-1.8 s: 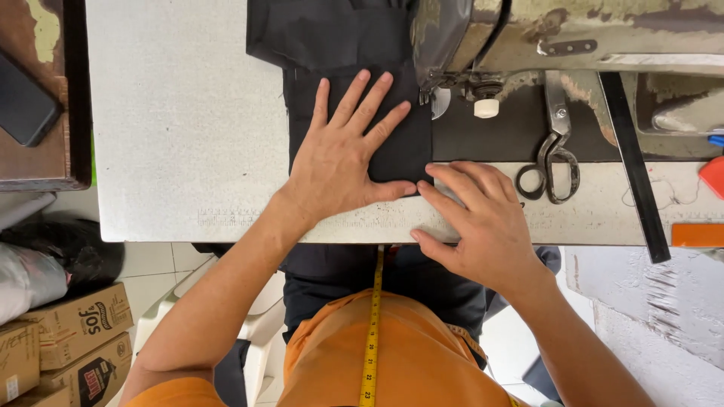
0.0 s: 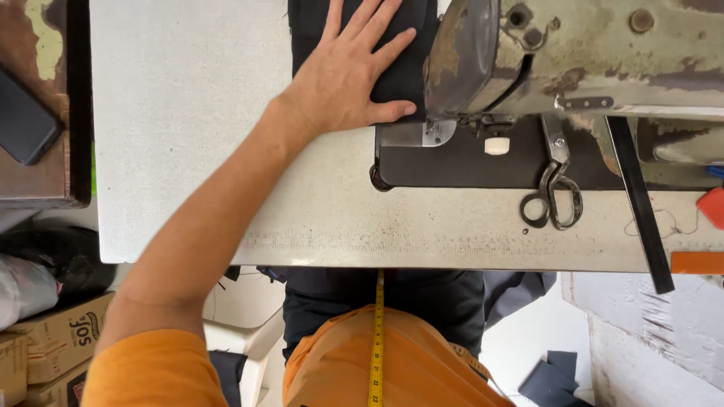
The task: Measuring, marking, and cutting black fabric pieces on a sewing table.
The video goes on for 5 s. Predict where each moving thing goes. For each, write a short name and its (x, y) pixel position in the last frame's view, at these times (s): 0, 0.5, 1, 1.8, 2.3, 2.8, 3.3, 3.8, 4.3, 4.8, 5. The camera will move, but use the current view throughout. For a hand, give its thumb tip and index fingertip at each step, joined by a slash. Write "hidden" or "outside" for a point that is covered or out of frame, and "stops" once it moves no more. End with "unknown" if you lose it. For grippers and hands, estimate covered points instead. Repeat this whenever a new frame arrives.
black fabric piece: (360, 28) (373, 38) (190, 142) (308, 231) (320, 224) (371, 262) (372, 253) (374, 238) (378, 238) (376, 227) (376, 210)
left hand: (418, 110)/(415, 30) (400, 92)/(439, 29) (280, 141)/(230, 84) (388, 205)/(333, 161) (392, 209)/(340, 163) (430, 209)/(425, 153) (435, 188)/(426, 135) (442, 172)/(428, 116) (445, 170)/(434, 112) (447, 159)/(433, 99) (451, 147)/(432, 86)

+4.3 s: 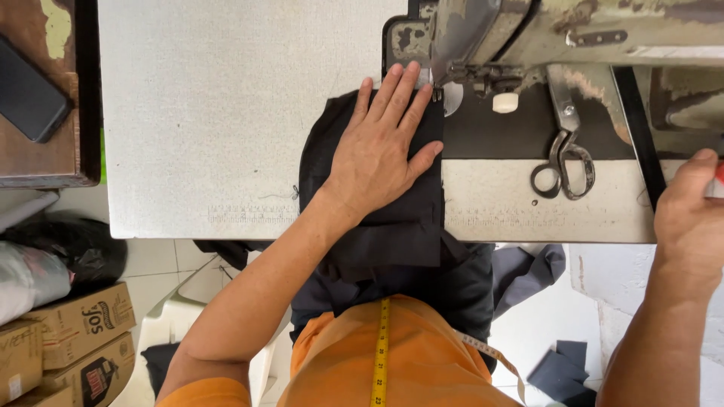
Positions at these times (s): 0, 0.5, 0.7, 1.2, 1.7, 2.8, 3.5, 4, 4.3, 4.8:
black fabric piece: (376, 213) (373, 202) (373, 186) (371, 169) (368, 175) (369, 177) (368, 175) (370, 173) (369, 171) (361, 173)
left hand: (443, 143)/(430, 82) (445, 132)/(429, 69) (449, 120)/(429, 57) (447, 110)/(425, 34) (404, 155)/(413, 135) (411, 193)/(404, 192) (398, 179)/(406, 187) (399, 168)/(401, 165) (429, 174)/(431, 171) (417, 209)/(429, 190)

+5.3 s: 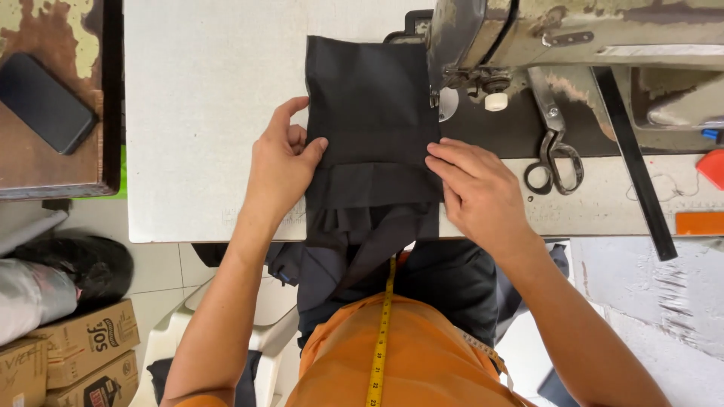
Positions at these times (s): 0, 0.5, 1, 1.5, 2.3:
black fabric piece: (373, 164) (371, 136) stops
left hand: (317, 143)/(303, 105) (319, 115)/(306, 72) (311, 136)/(300, 89) (425, 181)/(427, 186) (420, 166)/(423, 155)
right hand: (445, 168)/(426, 161) (454, 138)/(428, 133) (461, 143)/(432, 133) (456, 153)/(432, 134) (444, 156)/(432, 139)

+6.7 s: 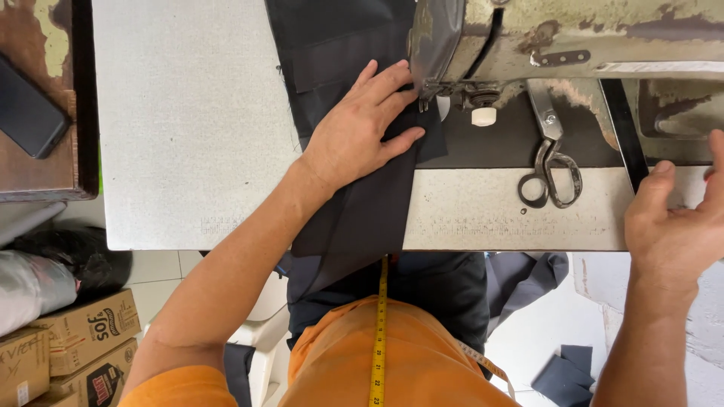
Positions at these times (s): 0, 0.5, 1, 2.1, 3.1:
black fabric piece: (356, 96) (357, 93) (359, 93) (251, 189) (248, 182)
metal tailor's scissors: (549, 147) (549, 147) (549, 147) (409, 253) (385, 222)
left hand: (421, 130)/(416, 96) (415, 101)/(415, 81) (413, 75)/(424, 20) (304, 168)/(289, 138) (306, 168)/(287, 137)

